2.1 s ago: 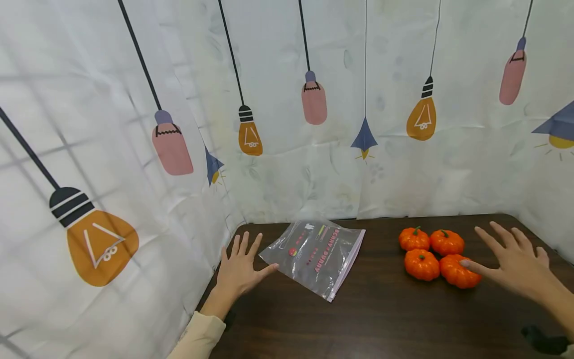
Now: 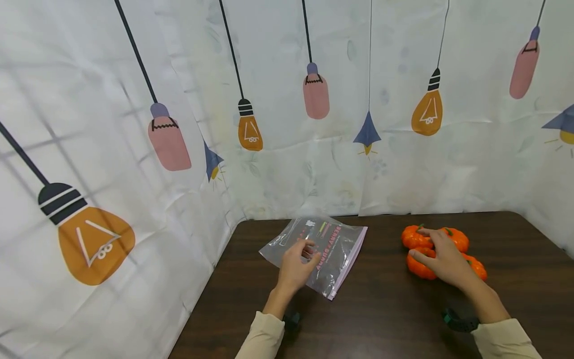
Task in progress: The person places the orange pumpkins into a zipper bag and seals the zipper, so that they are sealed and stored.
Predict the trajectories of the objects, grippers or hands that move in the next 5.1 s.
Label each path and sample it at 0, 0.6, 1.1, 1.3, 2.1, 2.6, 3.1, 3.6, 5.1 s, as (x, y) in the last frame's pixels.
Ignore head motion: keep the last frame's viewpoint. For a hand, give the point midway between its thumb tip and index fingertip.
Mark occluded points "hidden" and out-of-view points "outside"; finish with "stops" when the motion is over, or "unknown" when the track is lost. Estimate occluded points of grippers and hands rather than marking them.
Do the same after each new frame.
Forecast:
small orange pumpkin: (422, 263) (422, 263) (420, 263) (418, 264) (409, 266) stops
left hand: (310, 253) (326, 277) (328, 285) (328, 287) (324, 289) (324, 290) (323, 291) (321, 289) (315, 276)
right hand: (409, 243) (409, 248) (408, 250) (407, 252) (400, 261) unknown

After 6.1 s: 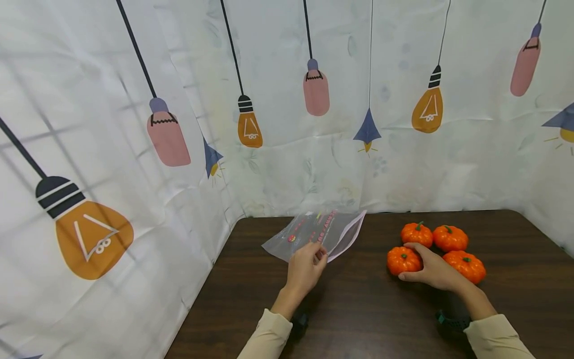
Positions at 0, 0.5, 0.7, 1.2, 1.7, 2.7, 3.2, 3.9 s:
clear zipper bag with red print: (316, 235) (321, 234) (321, 237) (321, 238) (321, 239) (330, 242) stops
small orange pumpkin: (404, 262) (399, 256) (397, 255) (391, 256) (384, 257) (375, 260) (373, 262) (371, 264)
left hand: (319, 258) (323, 261) (323, 263) (324, 263) (326, 264) (336, 272) stops
right hand: (396, 261) (393, 255) (391, 254) (384, 255) (379, 256) (371, 259) (368, 262) (368, 266)

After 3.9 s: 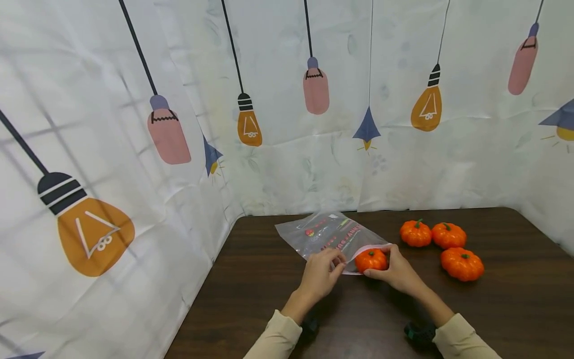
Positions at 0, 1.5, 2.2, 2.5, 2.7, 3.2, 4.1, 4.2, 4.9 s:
small orange pumpkin: (371, 261) (366, 254) (364, 249) (363, 248) (361, 247) stops
right hand: (368, 263) (366, 261) (369, 261) (367, 262) (364, 262) (370, 262) (445, 237) (450, 239) (460, 256)

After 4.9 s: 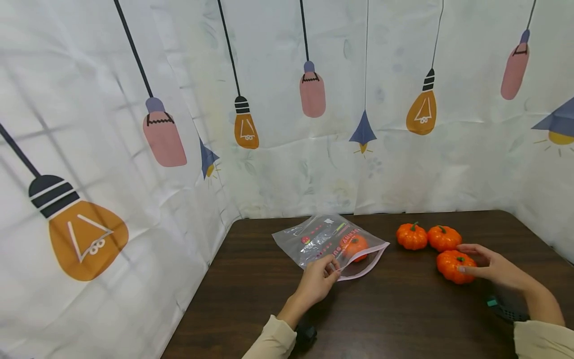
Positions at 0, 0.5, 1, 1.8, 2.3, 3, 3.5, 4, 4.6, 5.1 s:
small orange pumpkin: (457, 266) (457, 267) (456, 267) (451, 260) (442, 255) (425, 256) (417, 258) (403, 260) (385, 266) (379, 267)
right hand: (455, 259) (456, 264) (455, 264) (450, 257) (440, 251) (422, 252) (413, 254) (399, 257) (381, 263) (377, 266)

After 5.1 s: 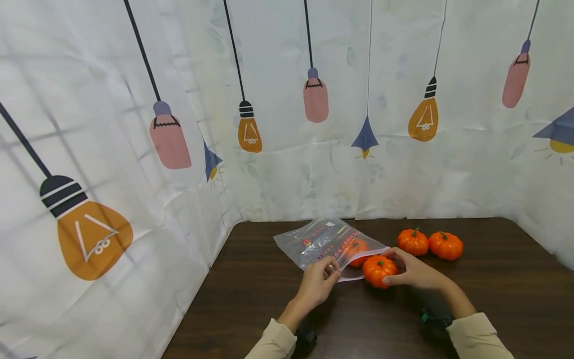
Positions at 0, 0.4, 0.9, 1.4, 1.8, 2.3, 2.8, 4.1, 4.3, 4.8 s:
small orange pumpkin: (380, 271) (374, 272) (367, 271) (361, 273) (360, 269) (356, 269) (354, 268) (333, 257) stops
right hand: (378, 270) (371, 271) (364, 270) (358, 271) (356, 267) (354, 270) (353, 270) (340, 271) (337, 270) (345, 270)

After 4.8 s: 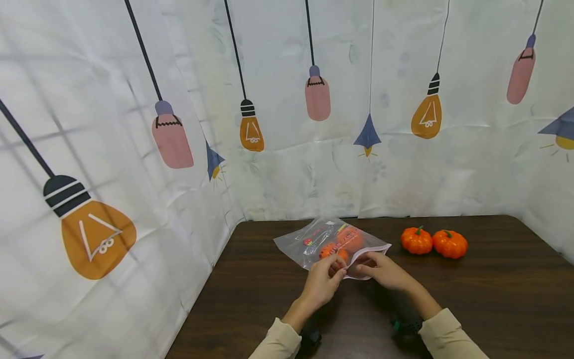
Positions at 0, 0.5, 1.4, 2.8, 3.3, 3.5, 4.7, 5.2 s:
small orange pumpkin: (416, 240) (416, 240) (416, 240) (411, 247) (411, 248) (411, 249) (404, 245) (393, 245)
left hand: (339, 273) (340, 276) (342, 284) (343, 284) (343, 284) (343, 284) (341, 281) (338, 275)
right hand: (348, 268) (379, 254) (411, 240) (407, 249) (408, 251) (407, 252) (404, 247) (394, 248)

